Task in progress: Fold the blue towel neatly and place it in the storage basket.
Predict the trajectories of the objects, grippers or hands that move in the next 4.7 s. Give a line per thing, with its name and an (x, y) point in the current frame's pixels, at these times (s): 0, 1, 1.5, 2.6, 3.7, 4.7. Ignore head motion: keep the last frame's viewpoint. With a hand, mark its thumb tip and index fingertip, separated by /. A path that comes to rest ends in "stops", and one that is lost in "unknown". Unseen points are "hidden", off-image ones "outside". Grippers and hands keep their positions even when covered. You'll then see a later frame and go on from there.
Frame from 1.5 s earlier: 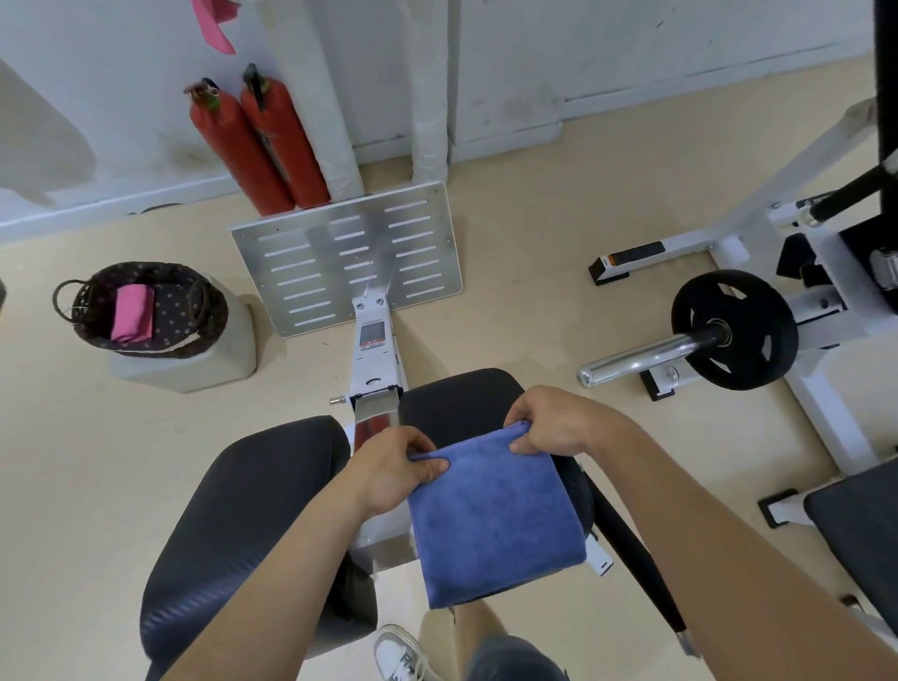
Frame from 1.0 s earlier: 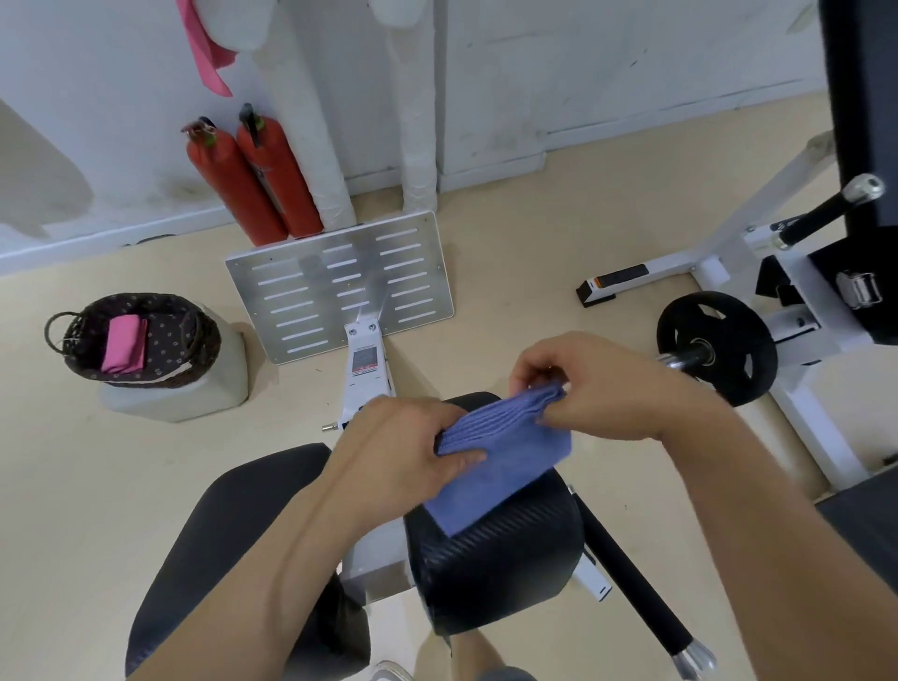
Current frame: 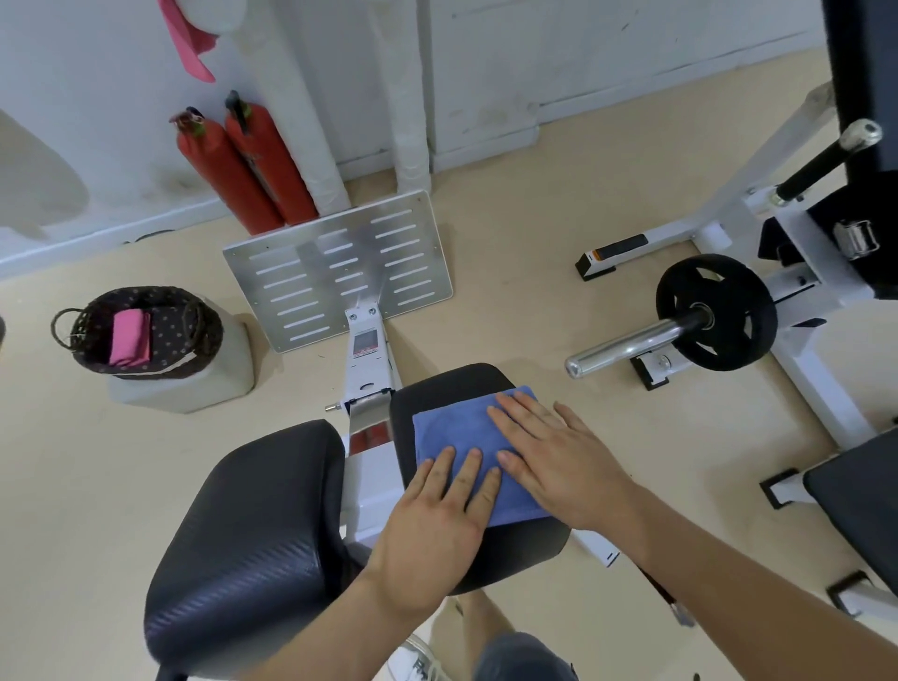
blue towel: (477, 447) (478, 433) (486, 426) (449, 413) hidden outside
left hand: (466, 514)/(479, 483) (438, 417)/(431, 415) (439, 409)/(443, 391) (435, 453)/(423, 408) unknown
right hand: (501, 442)/(499, 415) (518, 413)/(528, 413) (521, 402)/(520, 381) (457, 381)/(444, 343) unknown

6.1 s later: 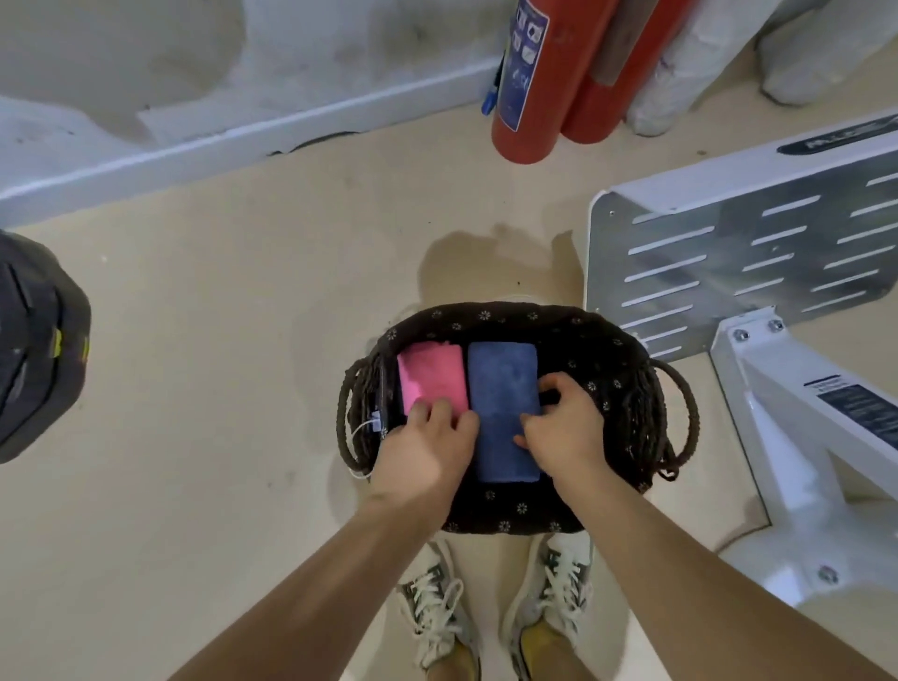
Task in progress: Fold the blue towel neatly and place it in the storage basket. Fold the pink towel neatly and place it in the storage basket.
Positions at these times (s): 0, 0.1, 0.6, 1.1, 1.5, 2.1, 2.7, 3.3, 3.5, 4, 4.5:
blue towel: (504, 410) (493, 410) (494, 374) (499, 411) stops
left hand: (429, 486)/(448, 448) (425, 489)/(444, 456) (488, 450)/(497, 351) (513, 406)/(507, 362) unknown
right hand: (525, 418)/(526, 393) (514, 418)/(515, 394) (500, 426)/(507, 353) (632, 404)/(618, 329) unknown

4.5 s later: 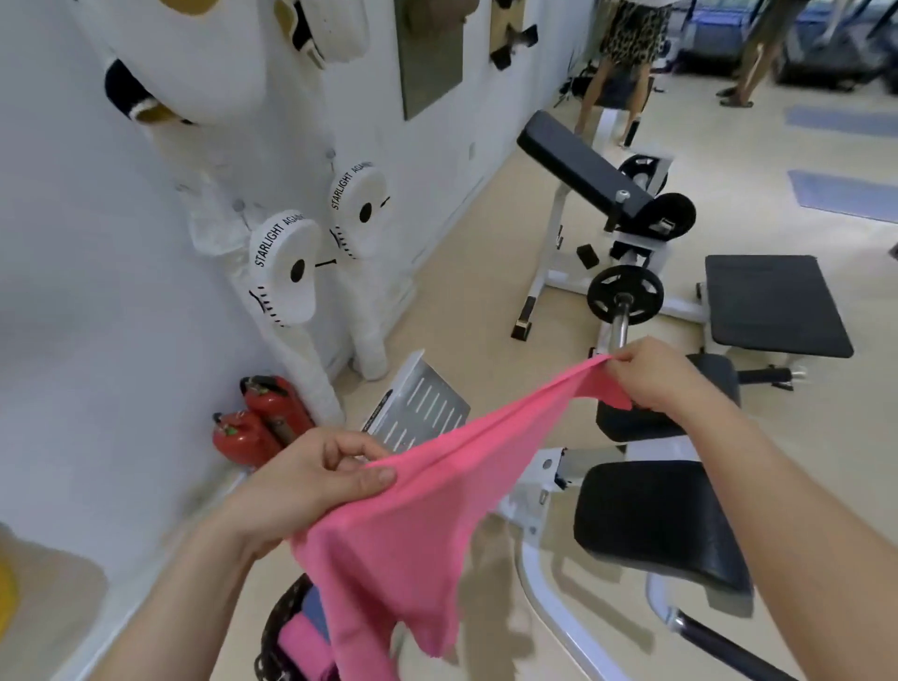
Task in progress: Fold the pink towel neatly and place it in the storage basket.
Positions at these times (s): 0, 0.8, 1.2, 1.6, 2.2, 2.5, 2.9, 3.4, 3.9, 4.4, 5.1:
pink towel: (428, 506) outside outside outside outside outside (715, 400) (705, 397) (711, 416) (704, 428) (739, 447)
left hand: (409, 472)/(399, 487) (806, 559)/(826, 491) outside outside outside (752, 266)/(746, 262) (650, 316)/(647, 317) (657, 325)/(651, 319) (749, 501)/(725, 491) (731, 562)/(727, 577) (799, 613)/(798, 613)
right hand: (610, 362)/(606, 381) outside/(885, 462) outside outside outside outside (787, 361)/(782, 364) (763, 339)/(749, 337) (741, 362)/(718, 345) (784, 485)/(741, 481) (773, 510)/(791, 515)

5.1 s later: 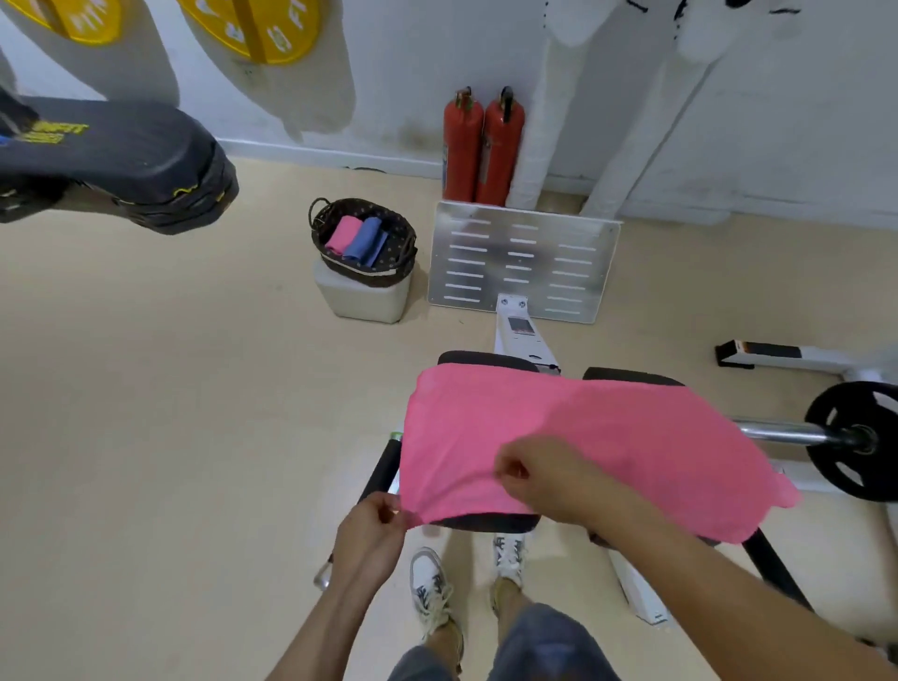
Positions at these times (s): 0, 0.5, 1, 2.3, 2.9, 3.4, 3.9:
pink towel: (582, 442) (503, 452) (498, 453) (716, 456) (718, 465) (697, 464) (764, 440)
left hand: (411, 512)/(411, 511) (419, 465)/(412, 480) (378, 465)/(378, 478) (844, 596)/(883, 587) (751, 399)/(758, 381) (759, 407)/(742, 417) (790, 363)/(800, 364)
right hand: (505, 470)/(504, 488) (442, 365)/(418, 364) (414, 344)/(400, 351) (812, 365)/(797, 348) (758, 399)/(763, 391) (721, 393)/(711, 401) (790, 364)/(778, 361)

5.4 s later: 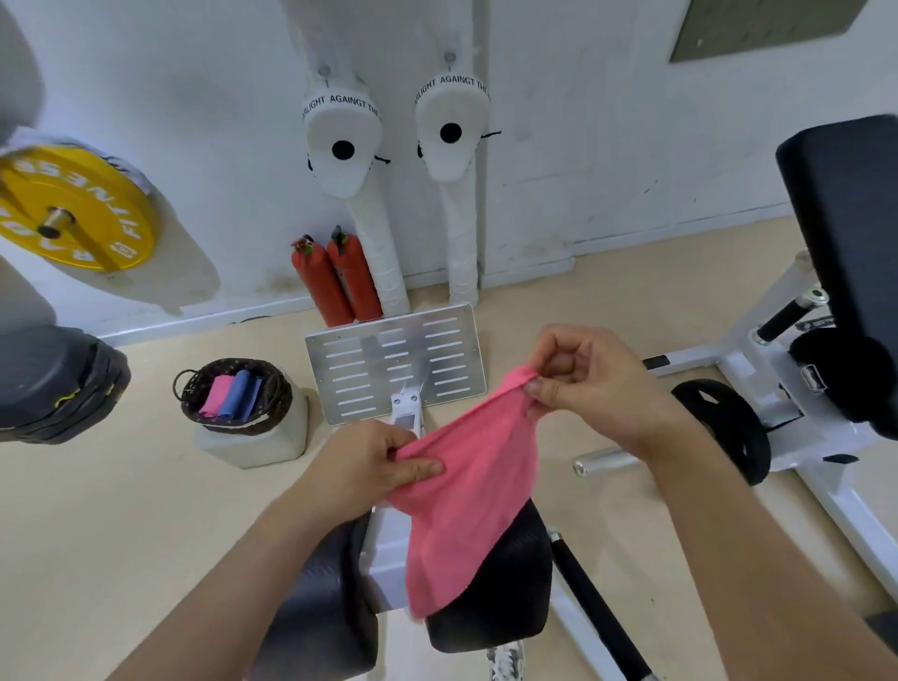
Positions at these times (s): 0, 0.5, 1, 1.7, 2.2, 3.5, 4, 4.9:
pink towel: (470, 484) (349, 531) outside (451, 532) (464, 538) (471, 539) (472, 539) (473, 551)
left hand: (448, 463)/(408, 481) (167, 534)/(177, 521) outside (355, 469)/(354, 473) (387, 456)/(394, 448) (527, 511)/(533, 509) (535, 514)/(538, 517) (539, 505)/(542, 518)
right hand: (526, 392)/(531, 385) (534, 438)/(527, 441) (652, 656)/(651, 659) (528, 441)/(519, 439) (497, 433)/(497, 429) (536, 560)/(550, 562) (531, 542)/(542, 547) (557, 558)/(562, 559)

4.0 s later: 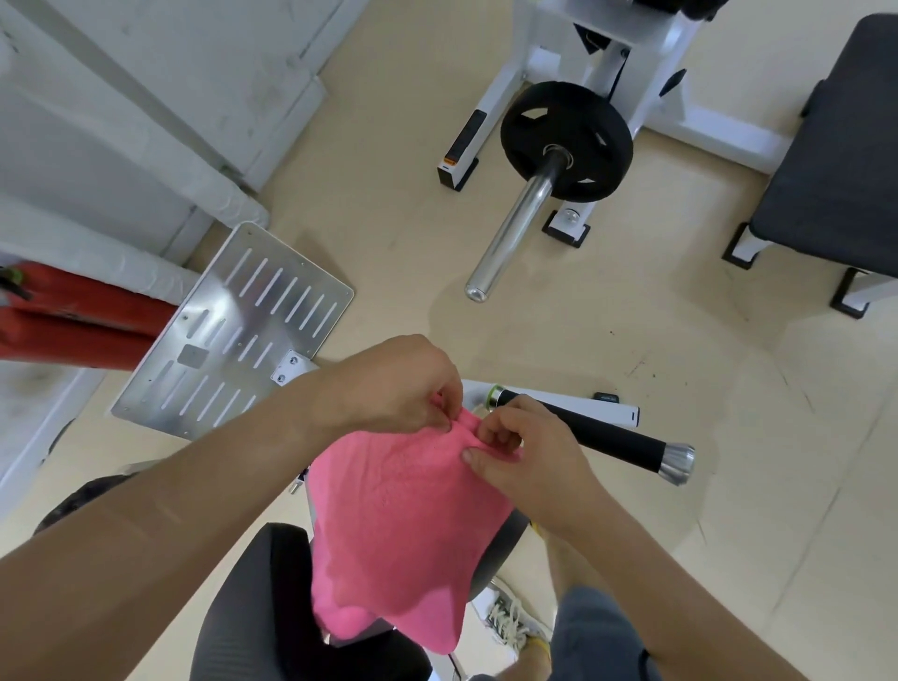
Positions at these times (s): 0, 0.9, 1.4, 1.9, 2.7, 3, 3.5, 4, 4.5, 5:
pink towel: (400, 522) (414, 530) (373, 507) (310, 530) outside (308, 527) (364, 523) (373, 541) (360, 609) (400, 473)
left hand: (449, 419)/(455, 417) (448, 402)/(462, 411) (567, 531)/(531, 497) (406, 562)/(402, 556) outside outside outside/(295, 666) outside outside (276, 515)/(293, 520)
right hand: (467, 455)/(481, 452) (506, 444)/(511, 439) (515, 467)/(509, 454) (420, 421)/(388, 433) (175, 308)/(180, 275) (458, 492)/(454, 488) (481, 519)/(459, 490) (538, 516)/(524, 520) (507, 573)/(540, 562) (413, 369)/(414, 369)

